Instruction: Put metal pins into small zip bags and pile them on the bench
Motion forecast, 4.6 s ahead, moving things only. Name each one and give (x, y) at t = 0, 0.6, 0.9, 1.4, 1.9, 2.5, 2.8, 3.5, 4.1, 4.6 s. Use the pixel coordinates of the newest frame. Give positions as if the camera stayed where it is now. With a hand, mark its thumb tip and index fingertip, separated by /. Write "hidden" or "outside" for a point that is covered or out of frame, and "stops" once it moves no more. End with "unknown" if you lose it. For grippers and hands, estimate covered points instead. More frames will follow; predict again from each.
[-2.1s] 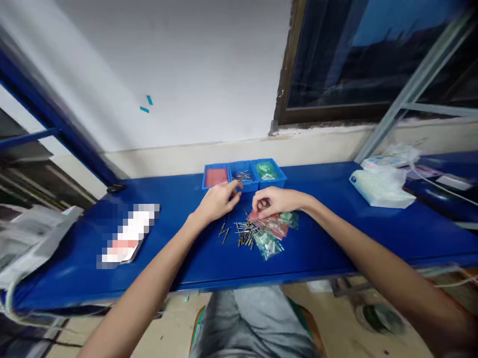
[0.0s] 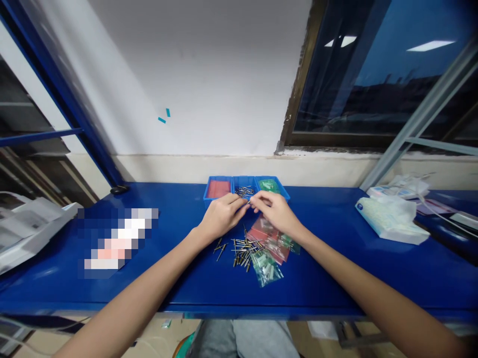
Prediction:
green zip bag: hidden (296, 224) (296, 224) (296, 224) (296, 224) (296, 224) (296, 224) (286, 222) hidden hidden
green zip bag of pins: (267, 270) (267, 270) (267, 270) (267, 270) (267, 270) (267, 270) (267, 270) (267, 270) (258, 253) (255, 254)
left hand: (247, 207)/(247, 207) (246, 201)/(244, 205) (247, 198)/(251, 200) (246, 204)/(253, 201) (249, 203)/(249, 201) (235, 192)/(236, 186) (241, 206)/(248, 203) (275, 260)/(274, 228) (263, 243)/(267, 223) (229, 233)/(233, 219)
right hand: (251, 198)/(252, 206) (244, 206)/(243, 206) (243, 206)/(242, 205) (247, 206)/(251, 212) (250, 204)/(249, 203) (254, 186)/(251, 184) (268, 204)/(267, 207) (277, 237)/(279, 222) (266, 232)/(267, 221) (254, 228)/(252, 227)

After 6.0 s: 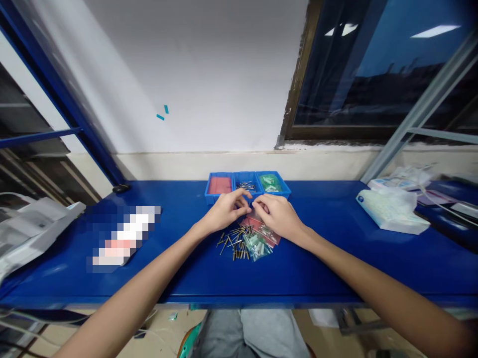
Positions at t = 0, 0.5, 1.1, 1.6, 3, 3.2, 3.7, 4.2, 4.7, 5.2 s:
left hand: (252, 209)/(254, 200) (253, 204)/(256, 203) (252, 207)/(255, 202) (253, 204)/(256, 204) (250, 206)/(256, 204) (251, 204)/(254, 204) (247, 195)/(246, 187) (238, 206)/(242, 205) (232, 225)/(234, 217) (233, 217)/(231, 212)
right hand: (256, 204)/(256, 210) (254, 206)/(253, 213) (255, 204)/(255, 209) (257, 205)/(251, 204) (254, 204)/(253, 209) (256, 198)/(254, 205) (259, 193)/(257, 197) (258, 200)/(258, 204) (251, 210)/(252, 214) (253, 208)/(254, 212)

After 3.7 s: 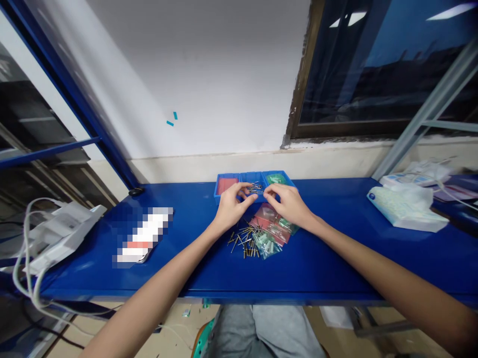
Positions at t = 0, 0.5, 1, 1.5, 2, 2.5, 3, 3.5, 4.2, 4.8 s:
left hand: (255, 195)/(253, 187) (245, 206)/(250, 205) (241, 224)/(242, 217) (241, 217)/(239, 212) (258, 202)/(252, 201) (258, 209)/(255, 208) (256, 206)/(257, 207) (255, 203)/(258, 202) (258, 202)/(257, 201) (259, 202)/(256, 200)
right hand: (266, 193)/(264, 197) (265, 200)/(265, 204) (259, 210)/(260, 214) (260, 208)/(261, 211) (258, 209)/(259, 214) (262, 204)/(261, 208) (261, 203)/(260, 208) (259, 206)/(257, 212) (260, 204)/(259, 207) (257, 205)/(256, 207)

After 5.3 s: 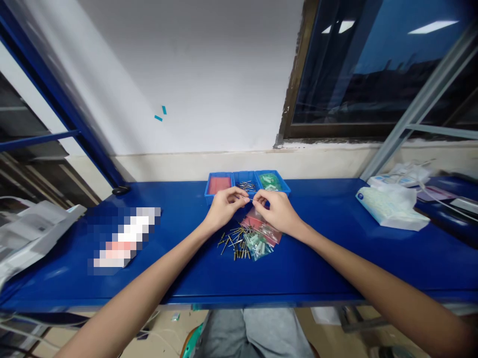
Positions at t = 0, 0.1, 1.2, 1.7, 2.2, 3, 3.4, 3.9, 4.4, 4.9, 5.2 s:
left hand: (250, 200)/(248, 196) (250, 202)/(250, 200) (237, 194)/(239, 195) (241, 198)/(243, 197) (242, 208)/(248, 207) (244, 208)/(247, 209) (251, 211)/(249, 211) (253, 211)/(249, 212) (250, 206)/(251, 206) (251, 203)/(255, 200) (249, 204)/(254, 201)
right hand: (256, 201)/(254, 207) (255, 200)/(254, 204) (252, 199)/(251, 196) unknown

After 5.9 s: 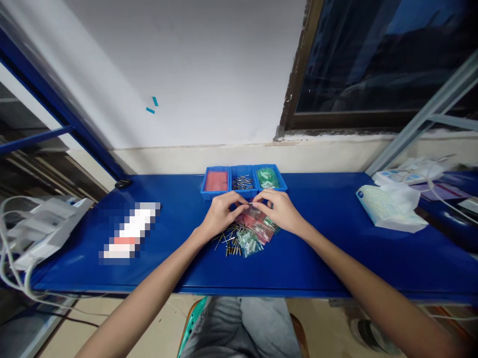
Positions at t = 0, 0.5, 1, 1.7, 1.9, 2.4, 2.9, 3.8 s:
left hand: (250, 205)/(249, 206) (244, 203)/(249, 193) (241, 193)/(241, 194) (239, 200)/(241, 200) (241, 200)/(242, 200) (244, 203)/(244, 202) (241, 199)/(243, 195) (236, 201)/(242, 199)
right hand: (255, 202)/(254, 206) (248, 198)/(247, 201) (243, 198)/(241, 202) (245, 200)/(243, 199) (244, 201)/(243, 203) (247, 200)/(244, 202) (244, 202)/(243, 203) (267, 203)/(266, 203)

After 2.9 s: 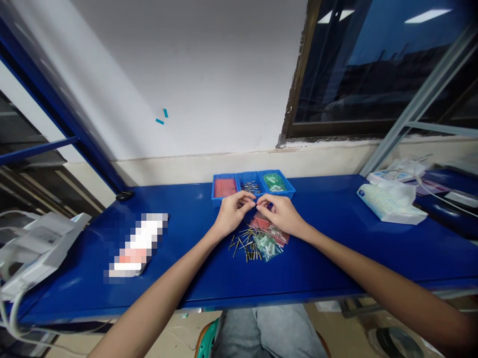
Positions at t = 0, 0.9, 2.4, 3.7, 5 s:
green zip bag: hidden (286, 209) (266, 201) (260, 202) (260, 204)
right hand: (258, 206)/(257, 207) (279, 207)/(278, 207) (269, 196)/(270, 198) (267, 201)/(263, 201) (267, 203)/(267, 208)

